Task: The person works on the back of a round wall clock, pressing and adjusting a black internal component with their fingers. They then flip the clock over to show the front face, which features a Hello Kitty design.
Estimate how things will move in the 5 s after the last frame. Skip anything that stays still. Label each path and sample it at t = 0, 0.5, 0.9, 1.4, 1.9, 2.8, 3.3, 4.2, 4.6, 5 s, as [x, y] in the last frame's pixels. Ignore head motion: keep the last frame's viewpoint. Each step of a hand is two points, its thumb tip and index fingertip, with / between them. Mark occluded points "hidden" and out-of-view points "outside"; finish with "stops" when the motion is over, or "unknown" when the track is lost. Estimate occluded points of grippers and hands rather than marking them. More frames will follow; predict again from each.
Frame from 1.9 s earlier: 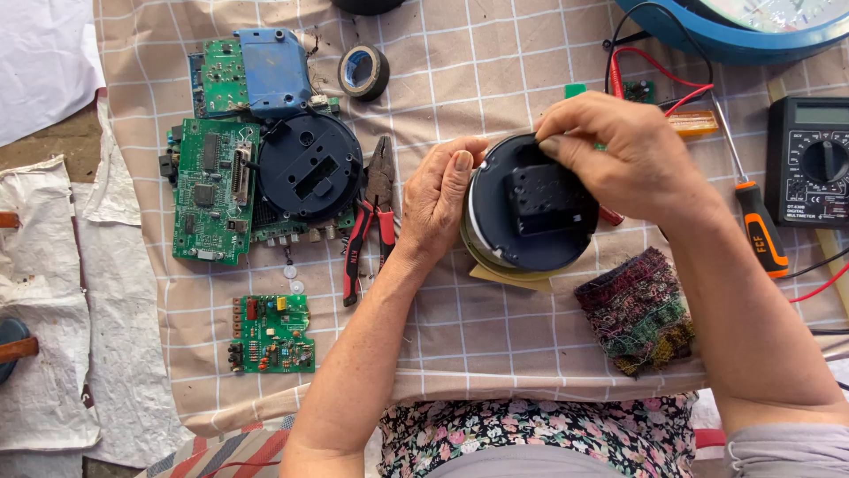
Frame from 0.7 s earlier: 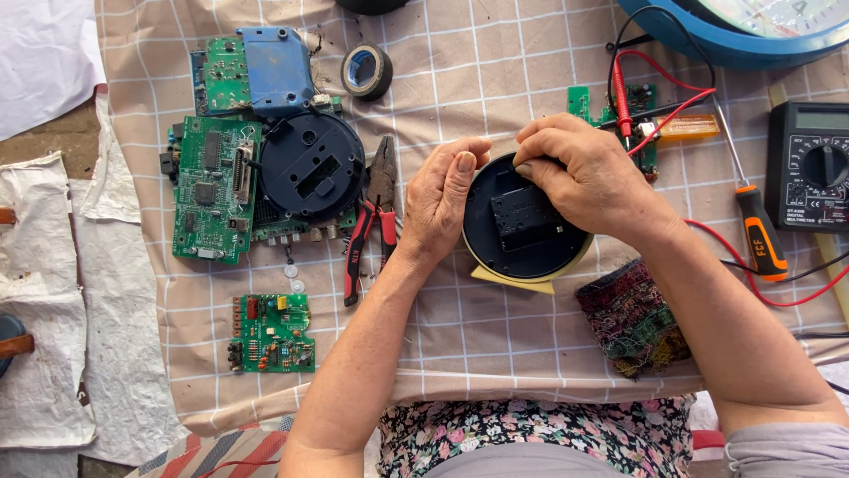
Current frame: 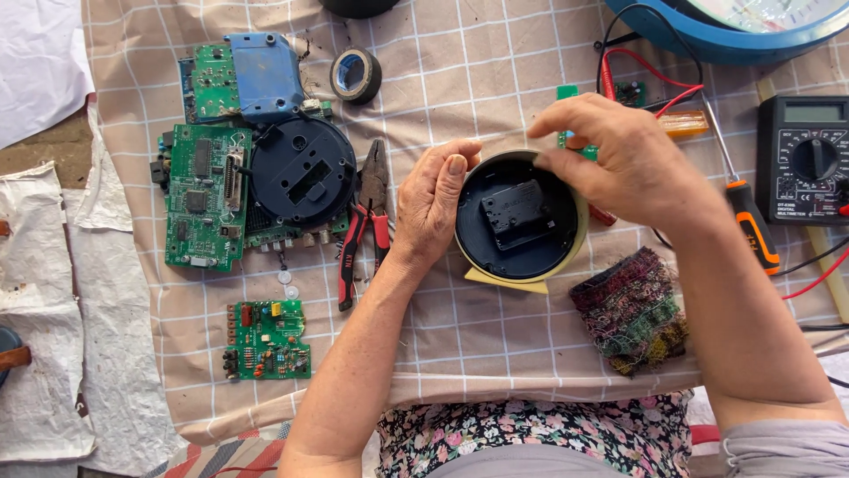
left hand: [457, 163]/[476, 147] [460, 162]/[477, 147] [460, 162]/[476, 148] [461, 163]/[478, 148] [463, 160]/[478, 143] [471, 162]/[480, 143] [473, 161]/[480, 144] [473, 163]/[481, 146] [475, 164]/[480, 145] [473, 171]/[480, 155]
right hand: [543, 157]/[535, 138] [531, 233]/[488, 149] [528, 259]/[481, 156] [510, 188]/[500, 164] [496, 178]/[482, 166] [495, 178]/[482, 168] [492, 179]/[487, 170] stops

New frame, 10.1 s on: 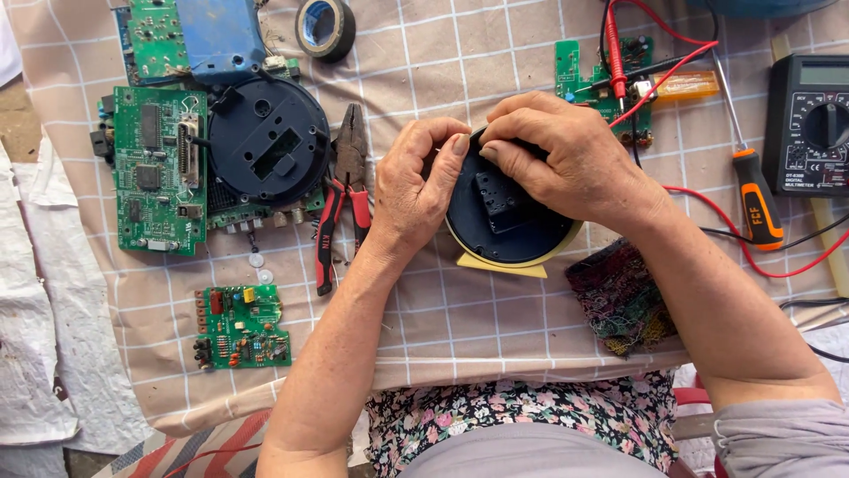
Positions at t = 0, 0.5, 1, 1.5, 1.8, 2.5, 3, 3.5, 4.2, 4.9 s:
right hand: [488, 149]/[482, 143] [521, 227]/[495, 150] [521, 212]/[502, 160] [523, 214]/[501, 156] [523, 214]/[504, 159] [519, 213]/[504, 165] [525, 212]/[497, 164] [526, 212]/[513, 162] [522, 209]/[510, 160] [533, 202]/[490, 162]

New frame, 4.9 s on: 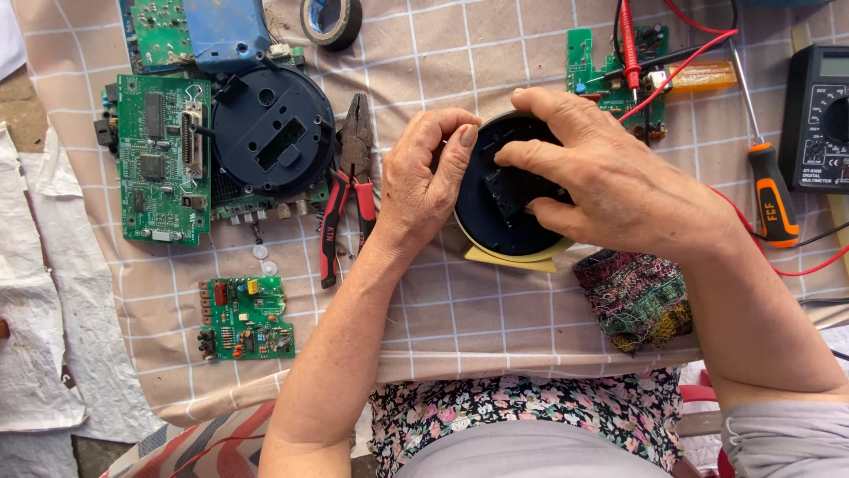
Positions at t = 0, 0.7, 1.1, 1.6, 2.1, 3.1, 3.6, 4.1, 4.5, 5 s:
right hand: [542, 196]/[499, 154] [535, 205]/[504, 147] [540, 230]/[503, 148] [538, 225]/[517, 154] [528, 224]/[520, 158] [508, 224]/[535, 159] [505, 224]/[536, 161] [506, 225]/[531, 157] [503, 217]/[527, 154] [503, 216]/[527, 155]

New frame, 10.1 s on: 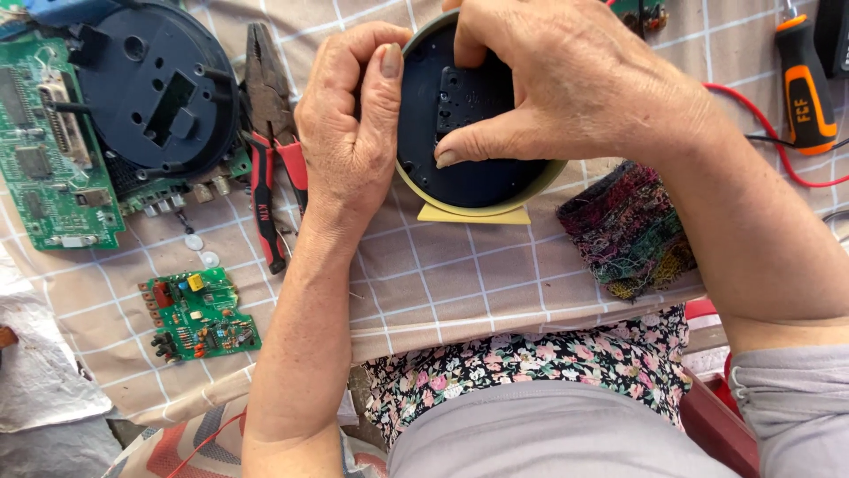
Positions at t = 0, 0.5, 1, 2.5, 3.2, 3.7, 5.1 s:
left hand: [387, 54]/[402, 41] [384, 56]/[398, 42] [381, 55]/[406, 47] [376, 60]/[397, 38] [376, 59]/[399, 34] [379, 60]/[400, 32] [475, 177]/[432, 86]
right hand: [449, 150]/[477, 65] [453, 149]/[462, 68] [463, 149]/[457, 65] [456, 160]/[445, 70] [505, 138]/[482, 61] [504, 137]/[475, 67] [532, 23]/[492, 6]

